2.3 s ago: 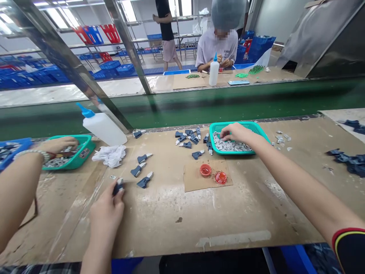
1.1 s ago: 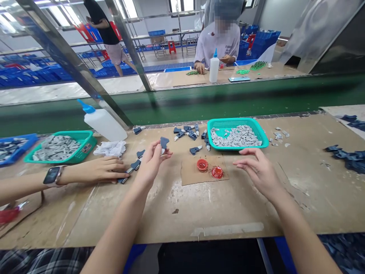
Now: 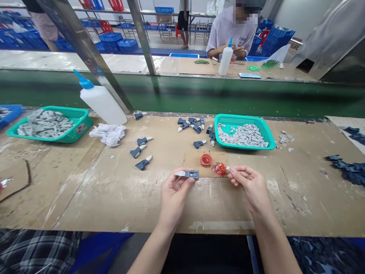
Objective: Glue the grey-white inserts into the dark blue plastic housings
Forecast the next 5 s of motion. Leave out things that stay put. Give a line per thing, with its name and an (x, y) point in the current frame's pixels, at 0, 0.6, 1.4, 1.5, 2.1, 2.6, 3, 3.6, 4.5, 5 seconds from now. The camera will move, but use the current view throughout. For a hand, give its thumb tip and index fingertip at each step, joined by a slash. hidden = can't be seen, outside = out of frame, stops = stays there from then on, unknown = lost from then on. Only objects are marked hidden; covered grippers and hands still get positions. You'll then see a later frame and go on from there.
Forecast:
dark blue plastic housing: (189, 174) (212, 183) (187, 163) (161, 159) (125, 161) (77, 166) stops
dark blue plastic housing: hidden hidden hidden hidden (182, 126) (184, 124) (171, 126) (176, 162) (218, 183) (143, 155)
small grey-white insert: (228, 169) (218, 185) hidden hidden hidden hidden hidden hidden hidden hidden
small grey-white insert: hidden hidden hidden hidden hidden (239, 146) (224, 167) (229, 167) (220, 187) hidden
left hand: (195, 178)/(192, 171) (214, 187)/(209, 178) (187, 168)/(186, 152) (164, 165)/(161, 151) (123, 157)/(125, 145) (185, 129)/(184, 124) (160, 120)/(171, 124) (169, 156)/(168, 150) (215, 189)/(216, 178) (144, 159)/(144, 148)
right hand: (229, 169)/(231, 171) (219, 184)/(223, 186) (233, 148)/(227, 146) (240, 134)/(236, 130) (231, 132)/(233, 130) (240, 145)/(236, 145) (224, 167)/(225, 169) (227, 168)/(228, 170) (216, 186)/(221, 187) (230, 129)/(226, 125)

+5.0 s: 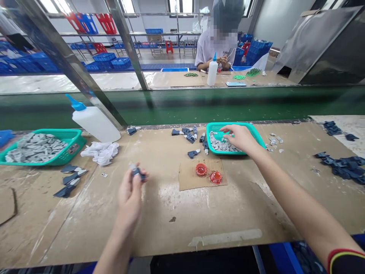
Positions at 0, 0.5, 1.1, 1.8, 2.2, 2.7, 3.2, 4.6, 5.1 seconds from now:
dark blue plastic housing: (137, 173) (106, 177) stops
dark blue plastic housing: (193, 154) (193, 154) (186, 144) (183, 174) (209, 186) (211, 190) (213, 193) (124, 172) (124, 172)
dark blue plastic housing: (176, 132) (176, 132) (176, 132) (176, 132) (176, 132) (176, 132) (176, 132) (176, 133) (171, 142)
small grey-white insert: hidden hidden (222, 177) (219, 175) (220, 185) (216, 193) hidden hidden hidden
left hand: (140, 176)/(140, 164) (139, 162)/(138, 150) (189, 144)/(187, 139) (185, 175)/(183, 168) (211, 188)/(205, 179) (213, 193)/(210, 183) (214, 196)/(213, 183) (175, 137)/(179, 130) (174, 146)/(173, 139)
right hand: (223, 137)/(219, 134) (216, 132)/(216, 134) (222, 176)/(223, 177) (220, 175)/(222, 178) (223, 183)/(225, 186) (215, 190)/(220, 195) (215, 194)/(221, 199) (225, 134)/(222, 140) (227, 173)/(225, 174)

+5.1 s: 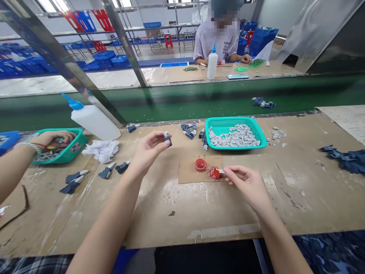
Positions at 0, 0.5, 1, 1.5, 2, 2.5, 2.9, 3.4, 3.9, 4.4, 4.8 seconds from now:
white glue bottle with blue nozzle: (95, 122) (95, 122) (95, 122) (95, 122) (95, 122) (95, 122) (95, 122) (95, 122) (95, 122) (87, 131) (64, 113)
dark blue plastic housing: (167, 139) (162, 181) (173, 187) (183, 190) (198, 188) (201, 194) (201, 205) (179, 214) (81, 242) (61, 228) (61, 218)
small grey-white insert: (221, 171) (225, 171) (218, 172) (218, 173) (216, 186) (209, 195) (211, 204) (192, 211) hidden hidden hidden
left hand: (171, 142)/(170, 135) (165, 182)/(163, 173) (177, 188)/(175, 179) (190, 192)/(182, 188) (208, 191)/(195, 187) (209, 199)/(204, 192) (210, 206)/(204, 199) (195, 217)/(191, 197) (101, 226)/(116, 209) (79, 219)/(88, 208) (76, 212)/(79, 204)
right hand: (225, 168)/(223, 169) (228, 171)/(225, 168) (221, 172)/(222, 171) (218, 173)/(220, 173) (220, 187)/(220, 187) (210, 196)/(215, 203) (210, 203)/(215, 208) (192, 212)/(196, 216) (110, 148)/(122, 124) (74, 145)/(97, 126) (45, 128)/(73, 96)

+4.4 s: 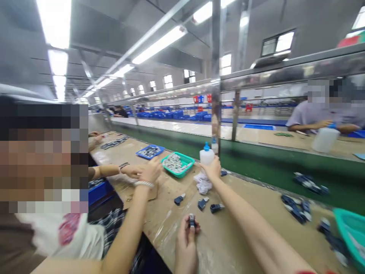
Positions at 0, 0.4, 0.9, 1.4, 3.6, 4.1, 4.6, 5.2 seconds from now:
white glue bottle with blue nozzle: (207, 158) (224, 149) hidden hidden (228, 167) stops
dark blue plastic housing: (192, 222) (190, 213) (199, 214) (201, 215) (197, 205) stops
bunch of dark blue housings: (310, 183) (310, 183) (310, 183) (310, 183) (310, 183) hidden hidden (293, 189)
left hand: (193, 222)/(193, 216) (192, 215)/(189, 208) (205, 218)/(198, 205) (205, 219)/(198, 207) (272, 200)/(276, 191) (243, 154)/(236, 151) (245, 150)/(240, 149) (277, 177)/(271, 174)
right hand: (199, 164)/(213, 156) (220, 156)/(232, 142) unknown

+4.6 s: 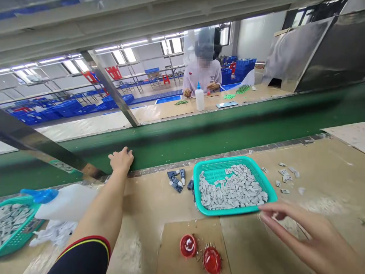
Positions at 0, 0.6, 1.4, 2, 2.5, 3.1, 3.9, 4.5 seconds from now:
dark blue plastic housing: hidden hidden (140, 196) outside outside outside outside outside
bunch of dark blue housings: hidden (164, 182) (168, 197) stops
small grey-white insert: hidden hidden hidden (245, 271) (225, 271) (224, 273) outside hidden
left hand: (133, 149)/(130, 150) (159, 171)/(157, 168) (145, 194)/(147, 183) outside/(135, 267) outside outside outside outside
right hand: (267, 222)/(260, 210) (235, 176)/(230, 176) (327, 260)/(321, 251) outside/(246, 267) outside/(230, 270) outside outside outside

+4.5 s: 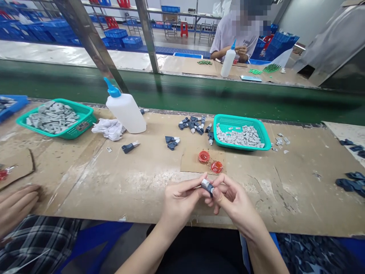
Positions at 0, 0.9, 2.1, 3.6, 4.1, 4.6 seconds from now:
dark blue plastic housing: (208, 186) (207, 187) (208, 184) (112, 159) (112, 159) hidden
dark blue plastic housing: (171, 139) (171, 139) (171, 139) (171, 139) (171, 140) (182, 162)
small grey-white insert: hidden hidden hidden hidden (233, 163) (221, 165)
left hand: (209, 189)/(208, 176) (199, 190)/(207, 181) (209, 193)/(211, 172) (157, 143)/(165, 134) (171, 141)/(172, 131) (182, 160)/(183, 154)
right hand: (211, 188)/(214, 191) (210, 186)/(208, 182) (211, 188)/(214, 187) (231, 128)/(226, 124) (235, 162)/(233, 163) (222, 164)/(222, 165)

